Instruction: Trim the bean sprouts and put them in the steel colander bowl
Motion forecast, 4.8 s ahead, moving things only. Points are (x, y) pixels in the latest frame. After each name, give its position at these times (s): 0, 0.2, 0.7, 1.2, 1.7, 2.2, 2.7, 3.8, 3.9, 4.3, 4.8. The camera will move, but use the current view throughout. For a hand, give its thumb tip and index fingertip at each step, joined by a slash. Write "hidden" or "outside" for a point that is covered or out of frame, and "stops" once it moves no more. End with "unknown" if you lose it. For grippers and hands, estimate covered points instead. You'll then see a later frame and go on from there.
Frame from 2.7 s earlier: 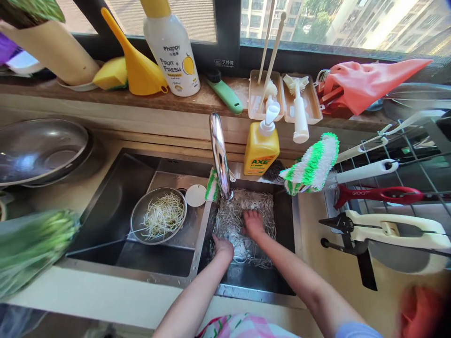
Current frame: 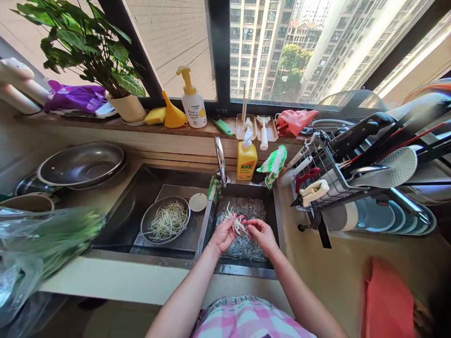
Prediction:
handful of bean sprouts: (238, 226) (236, 227) (236, 230) (236, 231) (236, 233) (235, 231) (235, 231) (241, 231) stops
left hand: (235, 217)/(237, 216) (234, 218)/(234, 217) (235, 220)/(234, 219) (240, 223)/(237, 221) (237, 222)/(235, 220) (236, 222)/(231, 219) (238, 223)/(232, 219) (249, 238)/(249, 224) (248, 238)/(248, 224) (246, 234)/(249, 225) (248, 241)/(249, 225)
right hand: (248, 226)/(246, 225) (249, 229)/(248, 227) (248, 233)/(245, 235) (247, 235)/(244, 235) (253, 228)/(252, 229) (245, 242)/(245, 245) (251, 231)/(250, 233) (243, 235)/(247, 236) (244, 233)/(248, 236) (246, 238)/(249, 237) (248, 235)/(251, 236)

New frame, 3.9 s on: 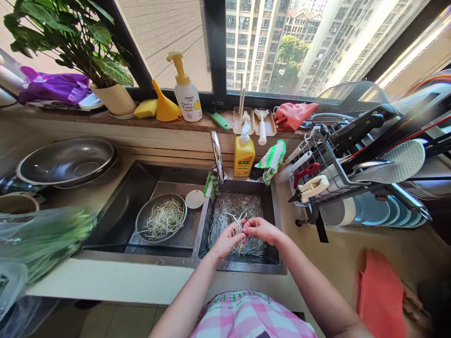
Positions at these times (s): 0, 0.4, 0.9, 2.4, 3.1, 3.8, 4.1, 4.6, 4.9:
handful of bean sprouts: (239, 228) (240, 232) (239, 230) (238, 230) (238, 236) stops
left hand: (247, 234)/(246, 220) (244, 231)/(247, 221) (246, 237)/(247, 221) (247, 236)/(245, 224) (247, 235)/(247, 234) (242, 231)/(246, 234) (244, 233)/(249, 235) (246, 250)/(247, 237) (246, 247)/(246, 239)
right hand: (242, 230)/(246, 233) (244, 234)/(247, 233) (247, 231)/(249, 232) (250, 227)/(248, 229) (245, 228)/(244, 229) (256, 220)/(252, 214) (254, 219)/(251, 221) (243, 227)/(239, 227) (242, 227)/(241, 229)

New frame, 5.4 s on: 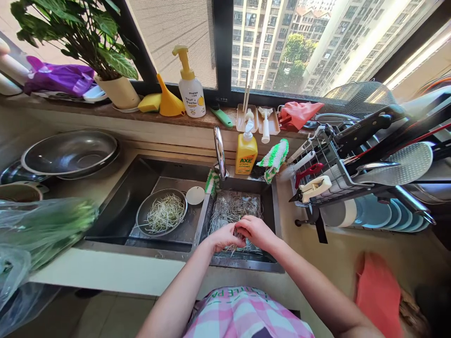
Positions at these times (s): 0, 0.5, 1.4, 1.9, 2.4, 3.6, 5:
handful of bean sprouts: (237, 236) (234, 238) (233, 229) (236, 233) (235, 229) (236, 232) (233, 223)
left hand: (246, 247)/(247, 238) (246, 243)/(246, 235) (236, 234)/(242, 216) (242, 243)/(246, 220) (239, 238)/(241, 217) (242, 235)/(246, 219) (235, 218)/(235, 207)
right hand: (240, 228)/(236, 230) (244, 227)/(242, 229) (249, 226)/(246, 227) (243, 235)/(243, 238) (250, 227)/(246, 226) (246, 230)/(244, 232) (245, 220)/(245, 222)

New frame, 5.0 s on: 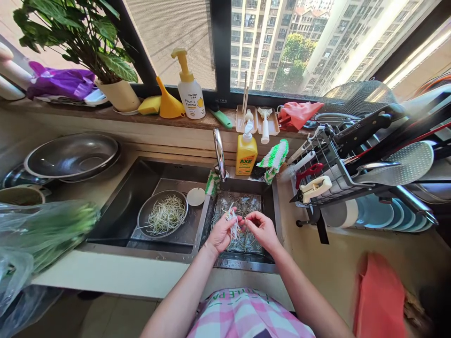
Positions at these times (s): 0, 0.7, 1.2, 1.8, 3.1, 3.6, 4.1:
left hand: (236, 219)/(235, 208) (241, 218)/(235, 209) (241, 218)/(238, 208) (232, 214)/(232, 207) (232, 212)/(228, 204) (226, 210)/(225, 203) (230, 211)/(231, 204)
right hand: (245, 221)/(245, 223) (241, 227)/(241, 228) (243, 223)/(242, 228) (250, 224)/(249, 216) (239, 227)/(242, 231) (247, 232)/(249, 235) (240, 229)/(240, 227)

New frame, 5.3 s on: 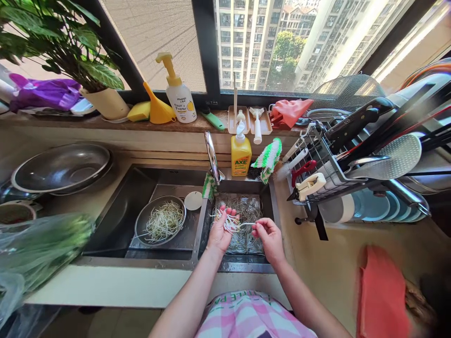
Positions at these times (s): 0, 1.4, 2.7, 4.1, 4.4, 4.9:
handful of bean sprouts: (230, 223) (233, 226) (229, 229) (236, 238) (238, 236) (236, 241)
left hand: (226, 213)/(224, 208) (231, 216)/(231, 208) (224, 215)/(227, 203) (244, 239)/(242, 216) (247, 238)/(248, 224) (247, 244)/(248, 236)
right hand: (257, 224)/(256, 225) (255, 221)/(253, 222) (237, 241)/(236, 234) (244, 221)/(241, 221) (243, 218)/(241, 220) (236, 224)/(237, 228)

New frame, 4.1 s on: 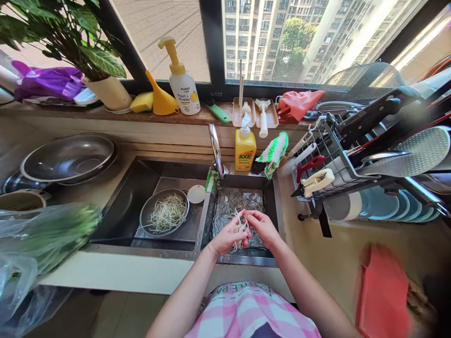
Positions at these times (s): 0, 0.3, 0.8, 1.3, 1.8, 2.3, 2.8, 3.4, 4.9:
handful of bean sprouts: (239, 232) (241, 230) (238, 234) (237, 240) (236, 232) (237, 233) (233, 229) (235, 215) (238, 217)
left hand: (247, 233)/(245, 210) (250, 232)/(250, 218) (250, 238)/(251, 231) (245, 233)/(248, 227) (237, 219)/(240, 214) (243, 226)/(245, 221) (235, 216)/(237, 210) (232, 207)/(237, 206) (246, 228)/(242, 210)
right hand: (247, 215)/(244, 215) (246, 212)/(244, 214) (238, 218)/(240, 222) (254, 199)/(254, 201) (237, 249)/(234, 230) (250, 219)/(245, 216) (255, 214)/(253, 215) (239, 218)/(237, 217) (243, 222)/(246, 220)

